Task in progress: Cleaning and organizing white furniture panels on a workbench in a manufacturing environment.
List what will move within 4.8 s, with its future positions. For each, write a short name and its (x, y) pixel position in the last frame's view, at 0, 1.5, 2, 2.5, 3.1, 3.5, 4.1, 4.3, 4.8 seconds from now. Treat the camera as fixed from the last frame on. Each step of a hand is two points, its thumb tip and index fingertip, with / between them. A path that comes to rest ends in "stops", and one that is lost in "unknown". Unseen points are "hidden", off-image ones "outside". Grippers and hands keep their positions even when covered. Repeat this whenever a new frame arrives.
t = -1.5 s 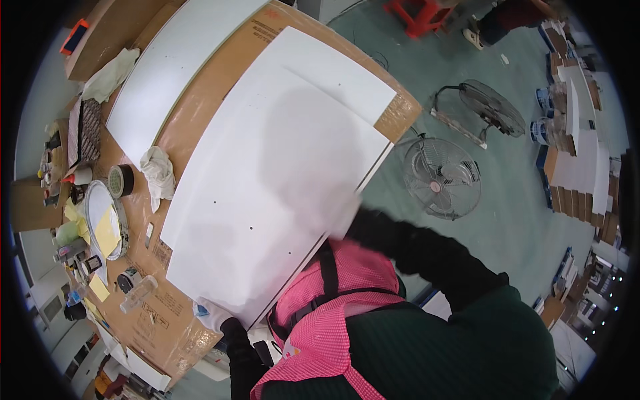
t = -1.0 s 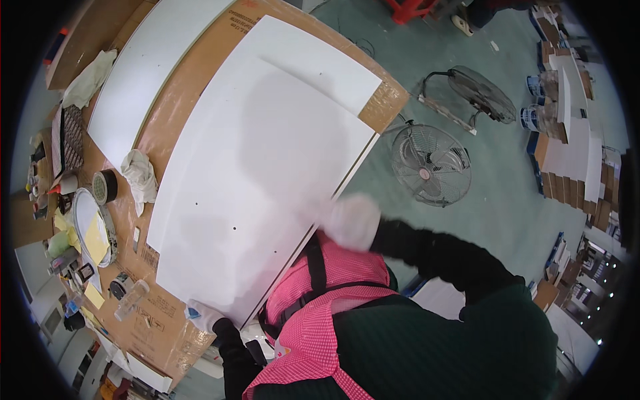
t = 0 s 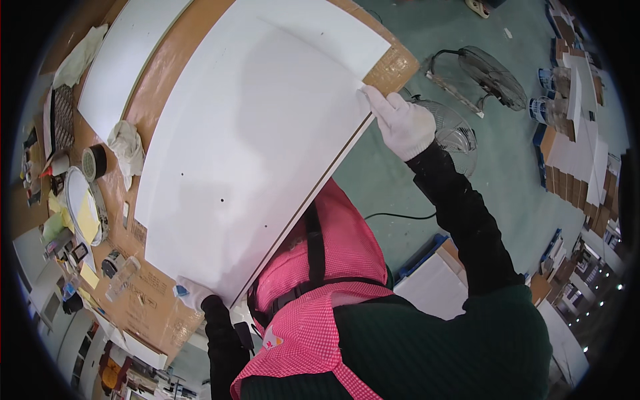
metal scraper blade with black grip: (364, 94) (256, 266) (257, 224) (222, 248) (227, 252) (227, 253) (263, 174) hidden hidden
small blue and white block: (181, 291) (184, 274) (165, 286) (168, 277) (170, 276) (170, 276) (169, 289) stops
left hand: (179, 278)/(184, 280) (181, 265)/(182, 258) (165, 277)/(160, 273) (167, 267)/(163, 268) (169, 267)/(164, 268) (169, 267)/(165, 269) (165, 279)/(164, 270) (165, 281)/(166, 270) (168, 288)/(166, 273)
right hand: (382, 113)/(368, 92) (266, 273)/(252, 265) (256, 233)/(259, 217) (231, 257)/(225, 247) (235, 261)/(226, 246) (235, 262)/(227, 248) (264, 182)/(267, 165) (239, 331)/(240, 324) (235, 331)/(231, 326)

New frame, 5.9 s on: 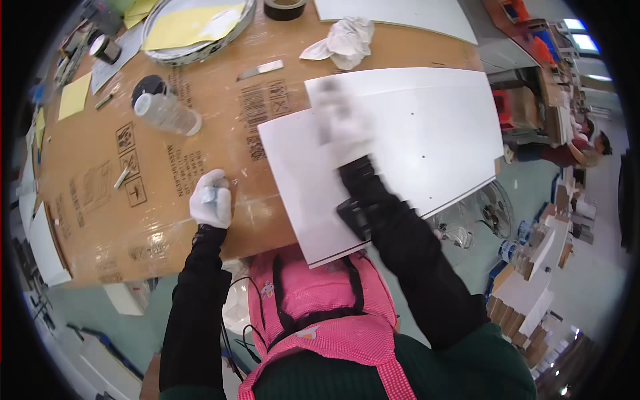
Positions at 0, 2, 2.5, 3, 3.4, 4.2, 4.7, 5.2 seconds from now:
metal scraper blade with black grip: (329, 95) (461, 163) (494, 172) (513, 178) (512, 165) (502, 160) stops
small blue and white block: (209, 196) (336, 141) (334, 138) (334, 139) (329, 139) (325, 140) (334, 139) (331, 139)
left hand: (228, 185)/(222, 171) (347, 129)/(341, 139) (345, 127)/(335, 137) (345, 126)/(337, 135) stops
right hand: (307, 117)/(304, 108) (467, 177)/(463, 169) (509, 176)/(506, 172) (516, 169)/(515, 165) (508, 162)/(507, 161) (504, 158)/(502, 154) stops

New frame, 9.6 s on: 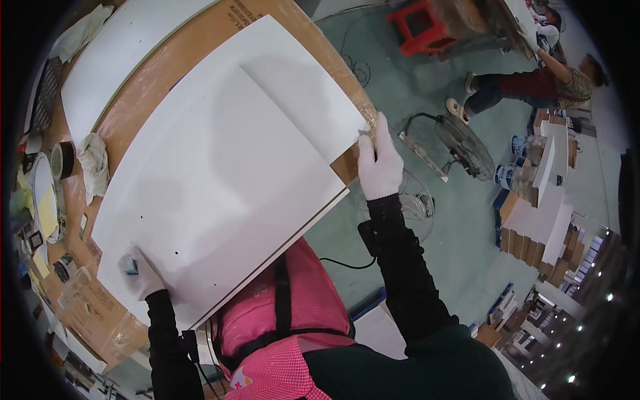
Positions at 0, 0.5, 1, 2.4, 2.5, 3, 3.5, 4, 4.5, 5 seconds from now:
metal scraper blade with black grip: (366, 134) (371, 133) (367, 133) (354, 148) (358, 147) (357, 147) (349, 148) (382, 130) (403, 124) (380, 152)
right hand: (366, 134)/(385, 110) (372, 135)/(389, 116) (364, 135)/(379, 113) (352, 151)/(373, 125) (355, 148)/(378, 123) (355, 148)/(375, 122) (351, 150)/(369, 123) (379, 129)/(401, 106) (401, 123)/(421, 110) (384, 150)/(375, 160)

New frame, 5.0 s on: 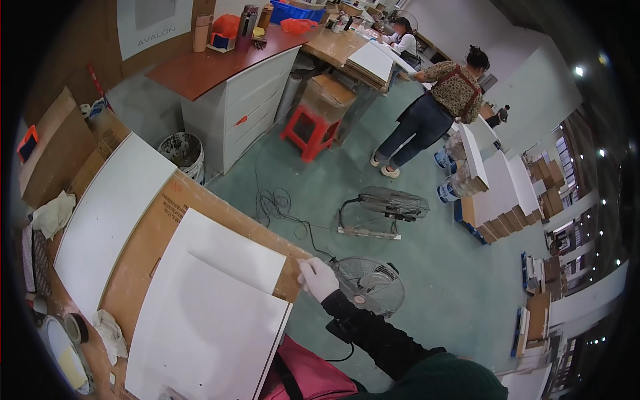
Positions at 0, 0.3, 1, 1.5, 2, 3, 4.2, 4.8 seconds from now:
metal scraper blade with black grip: (302, 264) (300, 257) (295, 242) (279, 247) (272, 283) (289, 249) (296, 240) (322, 280)
small blue and white block: outside outside outside outside outside outside outside (157, 389)
left hand: (163, 388)/(170, 397) (161, 392)/(162, 392) (157, 398)/outside (157, 399)/outside (159, 399)/outside (157, 398)/outside (159, 393)/(158, 396) (153, 399)/(149, 396)
right hand: (302, 262)/(303, 271) (273, 302)/(282, 304) (296, 236)/(293, 230) (284, 252)/(280, 244) (279, 285)/(275, 279) (293, 259)/(288, 248) (300, 245)/(298, 236) (338, 276)/(329, 291)

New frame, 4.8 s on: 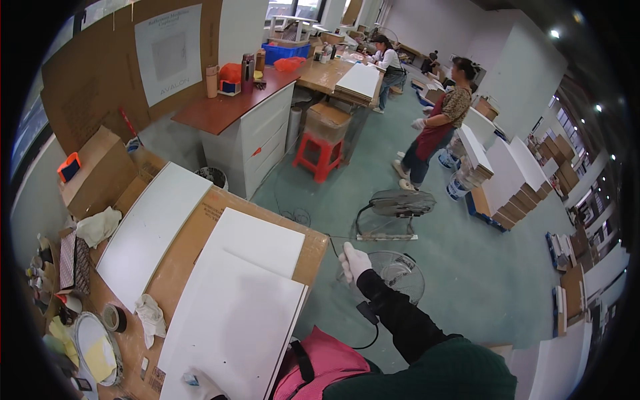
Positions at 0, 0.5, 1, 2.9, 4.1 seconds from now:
large white panel with drilled holes and a groove: (232, 330) (232, 330) (232, 330) (239, 357) (235, 376)
metal scraper blade with black grip: (335, 250) (343, 286) (347, 295) (228, 243) (205, 302)
small blue and white block: (191, 379) (192, 373) (196, 364) outside outside
left hand: (186, 390)/(182, 385) (186, 365)/(187, 362) (199, 357)/(200, 360) outside outside
right hand: (347, 244)/(343, 260) (343, 282)/(354, 295) (350, 285)/(346, 296) (228, 244)/(226, 239) (203, 313)/(194, 305)

